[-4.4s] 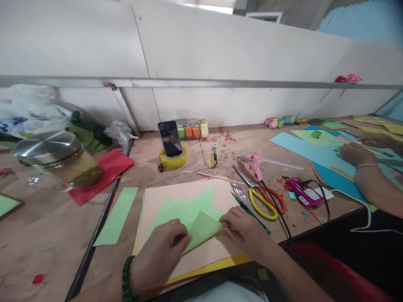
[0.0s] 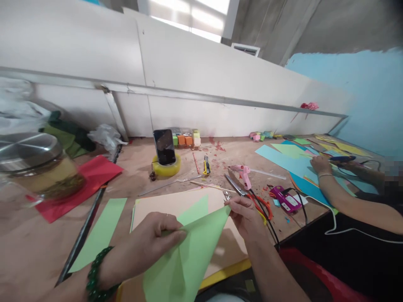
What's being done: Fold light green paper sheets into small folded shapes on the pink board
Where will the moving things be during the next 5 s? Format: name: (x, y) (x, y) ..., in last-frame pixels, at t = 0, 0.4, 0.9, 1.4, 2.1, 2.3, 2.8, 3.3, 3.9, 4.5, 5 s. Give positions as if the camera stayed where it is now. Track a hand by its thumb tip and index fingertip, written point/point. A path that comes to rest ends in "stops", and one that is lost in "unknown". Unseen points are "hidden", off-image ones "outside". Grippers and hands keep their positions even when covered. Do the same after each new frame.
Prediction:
creased light green paper sheet: (188, 252) (186, 244) (188, 237) (181, 234) (178, 222) (177, 222) (191, 247) (193, 253) (196, 263) (187, 263) (206, 221)
left hand: (186, 232)/(164, 245) (188, 221)/(171, 237) (187, 218)/(181, 235) (180, 211)/(168, 228) (176, 204)/(175, 213) (172, 201)/(174, 205) (190, 225)/(175, 244) (191, 230)/(172, 246) (195, 237)/(177, 251) (179, 243)/(167, 263) unknown
right hand: (228, 203)/(228, 204) (216, 206)/(208, 198) (202, 217)/(201, 220) (197, 231)/(201, 241) (192, 242)/(199, 253) (193, 248)/(200, 261) (205, 222)/(200, 227) (217, 209)/(214, 214) (234, 197)/(229, 202) (233, 215)/(232, 210) (225, 215)/(223, 218)

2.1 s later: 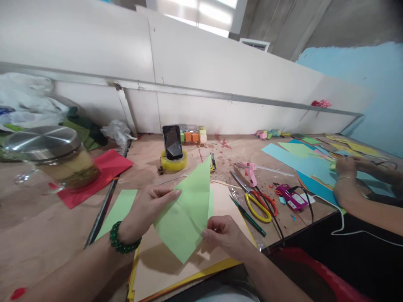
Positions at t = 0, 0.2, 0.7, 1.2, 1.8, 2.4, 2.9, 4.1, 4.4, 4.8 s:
creased light green paper sheet: (187, 211) (186, 212) (200, 234) (202, 240) (205, 249) (197, 247) (215, 211) (200, 234) (197, 230) (197, 229)
left hand: (186, 194)/(185, 203) (183, 190)/(184, 196) (200, 214)/(185, 231) (200, 219)/(182, 233) (204, 225)/(186, 238) (188, 230)/(179, 246) unknown
right hand: (201, 230)/(206, 241) (201, 236)/(207, 249) (213, 212)/(208, 217) (225, 201)/(221, 206) (241, 190)/(236, 195) (241, 206)/(240, 201) (233, 206)/(231, 209) (219, 235)/(220, 241) (217, 232)/(216, 225) (218, 232)/(214, 213)

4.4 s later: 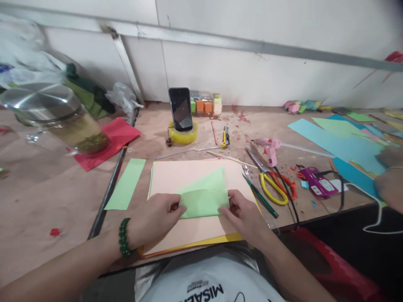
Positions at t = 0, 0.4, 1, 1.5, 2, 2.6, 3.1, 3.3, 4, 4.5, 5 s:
creased light green paper sheet: (203, 203) (203, 202) (202, 201) (201, 201) (202, 200) (203, 201) (201, 200) (200, 203) (189, 197) (189, 193) (200, 192)
left hand: (182, 206)/(170, 216) (181, 210)/(173, 212) (183, 210)/(183, 182) (182, 210)/(183, 181) (182, 214)/(197, 204) (172, 225)/(185, 224) (180, 228)/(191, 219) (173, 234)/(182, 222) (198, 234)/(204, 215) (189, 219)/(189, 213) (199, 200)/(200, 188)
right hand: (223, 207)/(223, 200) (224, 207)/(222, 189) (224, 206)/(222, 188) (223, 207)/(221, 188) (223, 205)/(222, 189) (228, 222)/(222, 221) (221, 221)/(217, 222) (237, 221)/(227, 223) (259, 219)/(241, 213) (238, 210)/(234, 213) (269, 200)/(268, 201)

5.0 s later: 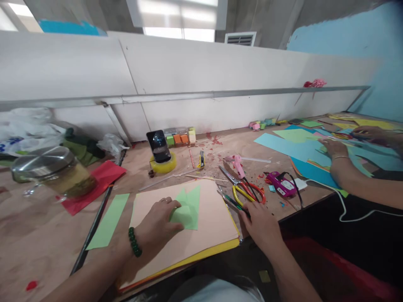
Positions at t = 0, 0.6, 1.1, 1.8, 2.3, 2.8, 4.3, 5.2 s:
creased light green paper sheet: (181, 215) (182, 226) (188, 232) stops
slim green craft knife: (234, 203) (216, 227) (226, 244) (223, 247) (222, 248) (215, 251) (197, 257) (186, 263)
left hand: (179, 222)/(180, 211) (184, 216)/(182, 220) (190, 235)/(203, 219) (191, 241)/(205, 228) unknown
right hand: (243, 210)/(243, 212) (230, 230)/(224, 231) (236, 245)/(232, 248) (236, 248)/(231, 250) (234, 251)/(231, 253) (229, 253)/(225, 255) (212, 258)/(206, 261) (202, 262)/(197, 266)

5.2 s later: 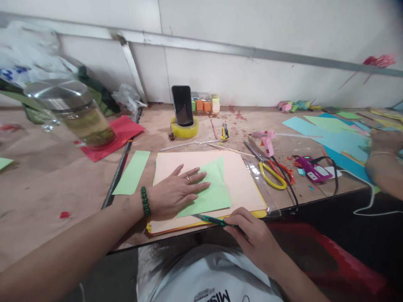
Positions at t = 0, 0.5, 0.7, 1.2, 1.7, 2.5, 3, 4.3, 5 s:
creased light green paper sheet: (207, 195) (207, 195) (207, 195) (207, 195) (201, 191) (206, 185) (204, 185) (218, 223) (212, 221)
slim green craft knife: (215, 221) (206, 222) (205, 223) (235, 200) (245, 175) (246, 178) (262, 181) stops
left hand: (197, 195)/(210, 185) (199, 199)/(211, 188) (199, 200)/(211, 188) (201, 213)/(207, 179) (194, 193)/(203, 171) (208, 206)/(204, 176) (196, 191)/(199, 175) (219, 230)/(213, 247) (206, 227)/(201, 249)
right hand: (230, 223)/(224, 226) (223, 225)/(216, 227) (221, 226)/(214, 229) (247, 208)/(242, 204) (247, 180)/(243, 176) (245, 182)/(242, 180) (242, 188)/(236, 186) (247, 220)/(244, 236) (246, 216)/(242, 226)

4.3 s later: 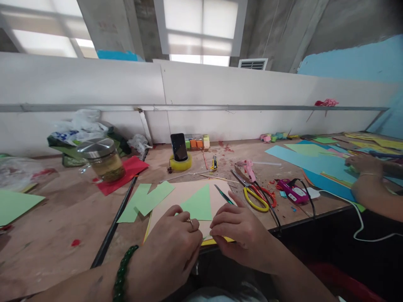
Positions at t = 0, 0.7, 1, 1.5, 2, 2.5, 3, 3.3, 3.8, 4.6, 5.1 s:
creased light green paper sheet: (202, 241) (198, 239) (200, 232) (194, 233) (201, 244) (207, 249) (199, 223) (205, 226) (196, 235) (196, 231) (196, 216)
left hand: (197, 239)/(192, 254) (187, 237)/(183, 257) (194, 233)/(194, 244) (180, 235)/(183, 246) (177, 245)/(173, 264) (197, 245)/(200, 231) (189, 224)/(190, 217) (208, 246)/(200, 209) (191, 226)/(193, 219) (189, 273)/(196, 230) (184, 214)/(177, 224)
right hand: (216, 229)/(213, 241) (214, 225)/(212, 233) (215, 226)/(212, 236) (234, 211)/(230, 217) (224, 234)/(225, 244) (216, 228)/(216, 233) (211, 224)/(211, 201) (207, 224)/(210, 199) (213, 221)/(210, 203) (209, 237)/(192, 233) (211, 215)/(207, 209)

